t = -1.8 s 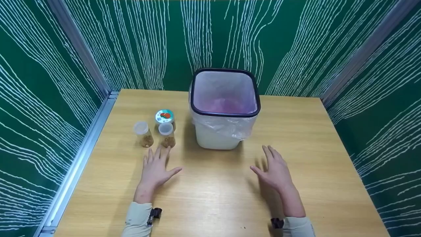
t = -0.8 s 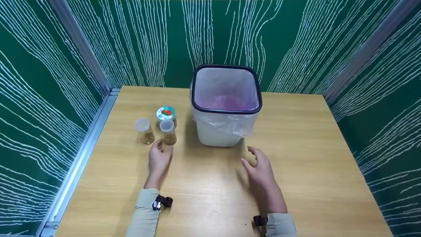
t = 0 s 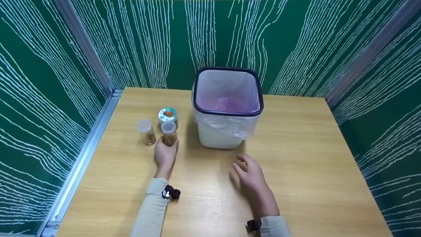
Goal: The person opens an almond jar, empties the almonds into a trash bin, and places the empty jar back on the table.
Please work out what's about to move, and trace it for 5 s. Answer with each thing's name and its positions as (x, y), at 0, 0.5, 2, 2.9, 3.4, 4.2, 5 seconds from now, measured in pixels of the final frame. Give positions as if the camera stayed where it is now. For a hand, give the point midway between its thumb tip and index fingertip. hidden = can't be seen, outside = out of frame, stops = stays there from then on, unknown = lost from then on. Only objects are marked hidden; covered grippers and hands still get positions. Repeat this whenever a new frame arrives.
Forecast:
clear plastic almond jar: (170, 134) (170, 133) (183, 144) (205, 139) (214, 138) (222, 139) (223, 139)
translucent round jar lid: (168, 127) (169, 127) (189, 138) (217, 135) (227, 135) (238, 137) (242, 137)
left hand: (180, 138) (181, 136) (192, 144) (208, 139) (216, 136) (225, 137) (228, 138)
right hand: (243, 159) (239, 159) (239, 159) (252, 143) (251, 136) (247, 136) (250, 134)

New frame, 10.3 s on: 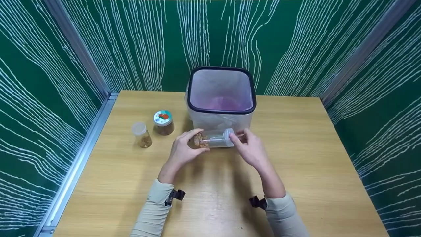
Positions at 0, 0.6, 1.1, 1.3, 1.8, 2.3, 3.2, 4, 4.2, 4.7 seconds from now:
translucent round jar lid: (229, 138) (229, 138) (229, 138) (229, 139) (230, 140) (230, 140) (231, 145) (231, 144) (232, 145) (236, 144)
right hand: (240, 134) (237, 138) (238, 137) (240, 133) (240, 142) (237, 141) (244, 139) (238, 143) (239, 144) (244, 143)

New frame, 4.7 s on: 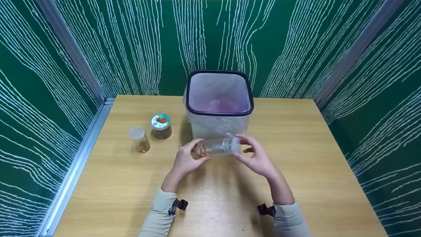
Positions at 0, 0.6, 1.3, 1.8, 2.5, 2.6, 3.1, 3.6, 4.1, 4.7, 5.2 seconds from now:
translucent round jar lid: (236, 145) (250, 150) (261, 149) (265, 144) (270, 134) (270, 134) (269, 130) (266, 126) (262, 126) (261, 128) (261, 132)
left hand: (215, 148) (215, 149) (214, 153) (216, 152) (216, 154) stops
right hand: (243, 144) (258, 149) (268, 147) (271, 142) (277, 132) (277, 131) (276, 128) (274, 124) (271, 124) (270, 126) (270, 129)

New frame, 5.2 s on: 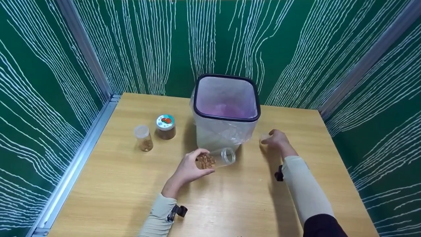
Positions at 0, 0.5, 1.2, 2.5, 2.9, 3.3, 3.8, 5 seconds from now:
right hand: (274, 137) (272, 139) (272, 141) (274, 122) (272, 112) (273, 99) (268, 95) (265, 95)

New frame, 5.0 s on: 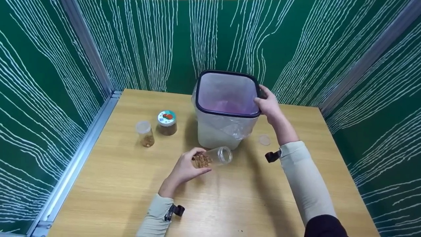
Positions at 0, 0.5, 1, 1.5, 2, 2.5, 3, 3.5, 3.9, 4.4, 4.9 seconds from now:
clear plastic almond jar: (212, 157) (206, 146) (198, 129) (187, 109) (186, 82) (190, 67) (196, 62) (202, 71) (208, 78) stops
left hand: (217, 160) (211, 148) (201, 131) (192, 112) (189, 84) (192, 69) (197, 62) (203, 71) (209, 76) stops

